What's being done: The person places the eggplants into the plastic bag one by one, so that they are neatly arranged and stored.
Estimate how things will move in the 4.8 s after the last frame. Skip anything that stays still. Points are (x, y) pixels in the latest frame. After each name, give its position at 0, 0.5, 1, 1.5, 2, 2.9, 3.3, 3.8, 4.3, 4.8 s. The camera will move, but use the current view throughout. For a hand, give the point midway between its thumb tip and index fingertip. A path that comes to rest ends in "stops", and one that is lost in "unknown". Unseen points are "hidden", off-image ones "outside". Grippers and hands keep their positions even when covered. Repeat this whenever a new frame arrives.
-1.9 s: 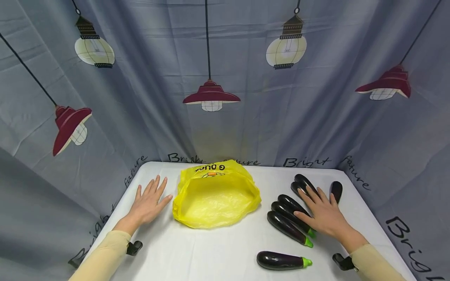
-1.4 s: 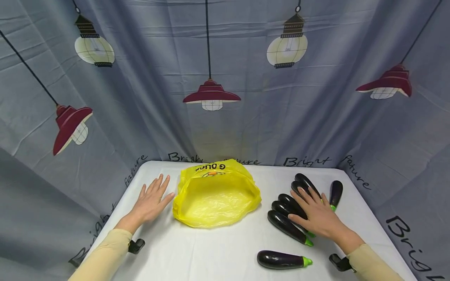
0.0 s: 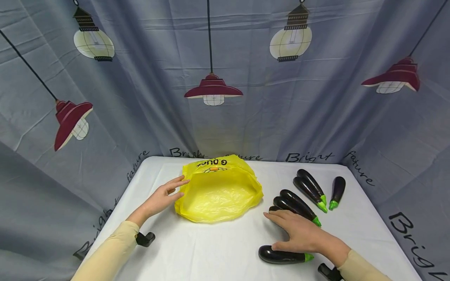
dark purple eggplant: (283, 256) (283, 256) (283, 253) (280, 247) (274, 239) (272, 240) (267, 239) (248, 218) (231, 200) (216, 193)
right hand: (272, 230) (277, 246) (286, 255) (282, 248) (272, 236) (273, 236) (269, 234) (254, 213) (237, 196) (222, 189)

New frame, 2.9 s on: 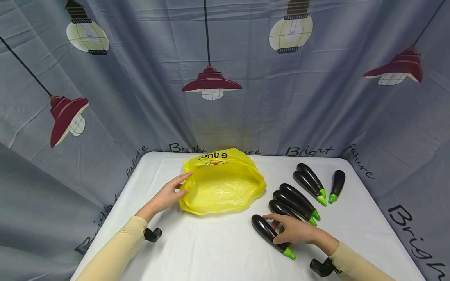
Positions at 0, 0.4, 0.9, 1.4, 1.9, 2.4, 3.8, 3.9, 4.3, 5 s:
dark purple eggplant: (271, 235) (266, 234) (248, 214) (230, 196) (215, 189) (209, 184) (198, 189) stops
right hand: (272, 231) (268, 228) (254, 208) (237, 191) (222, 184) (216, 180) (203, 185) (203, 185) (205, 187) (218, 192)

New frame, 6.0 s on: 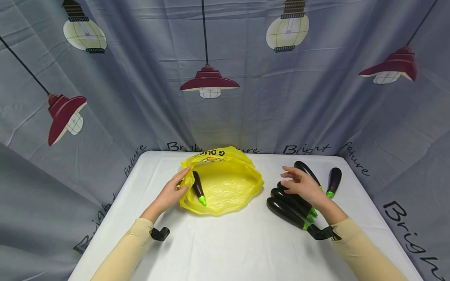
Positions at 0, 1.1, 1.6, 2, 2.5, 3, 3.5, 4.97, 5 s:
dark purple eggplant: (334, 182) (334, 182) (334, 182) (334, 182) (334, 182) (334, 182) (333, 167) (231, 192) (229, 192)
right hand: (287, 175) (347, 169) (348, 177) (349, 179) (346, 181) (345, 180) (343, 165) (236, 187) (235, 188)

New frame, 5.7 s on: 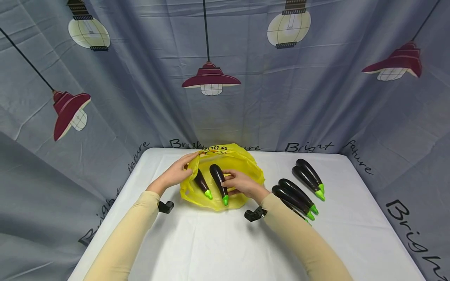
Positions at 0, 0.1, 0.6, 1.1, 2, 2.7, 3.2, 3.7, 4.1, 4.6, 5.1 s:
dark purple eggplant: (219, 183) (218, 182) (214, 178) (211, 177) (206, 189) stops
right hand: (225, 179) (224, 178) (219, 174) (215, 174) (210, 186) (211, 187) (217, 187) (230, 183) (257, 174) (284, 169) (310, 165)

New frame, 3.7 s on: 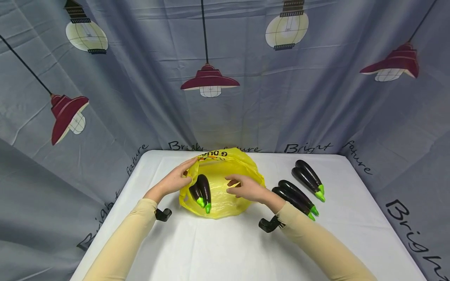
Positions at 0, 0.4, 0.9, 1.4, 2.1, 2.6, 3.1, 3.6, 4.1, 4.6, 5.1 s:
dark purple eggplant: (310, 174) (310, 174) (310, 174) (310, 174) (310, 174) (310, 174) (310, 174) (307, 171) (307, 171) (308, 171) (306, 159)
right hand: (230, 185) (257, 176) (283, 170) (309, 166) (321, 165) (317, 168) (317, 171) (317, 171) (317, 172) (317, 171) (314, 157)

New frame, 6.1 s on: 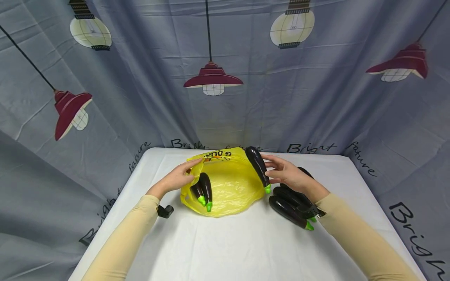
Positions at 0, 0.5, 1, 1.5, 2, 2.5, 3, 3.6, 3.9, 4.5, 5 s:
dark purple eggplant: (258, 167) (246, 177) (237, 183) (227, 186) (219, 188) (216, 190) stops
right hand: (267, 164) (255, 175) (246, 180) (234, 184) (226, 185) (223, 187) (221, 188) (223, 190) (225, 190) (229, 187) (239, 182)

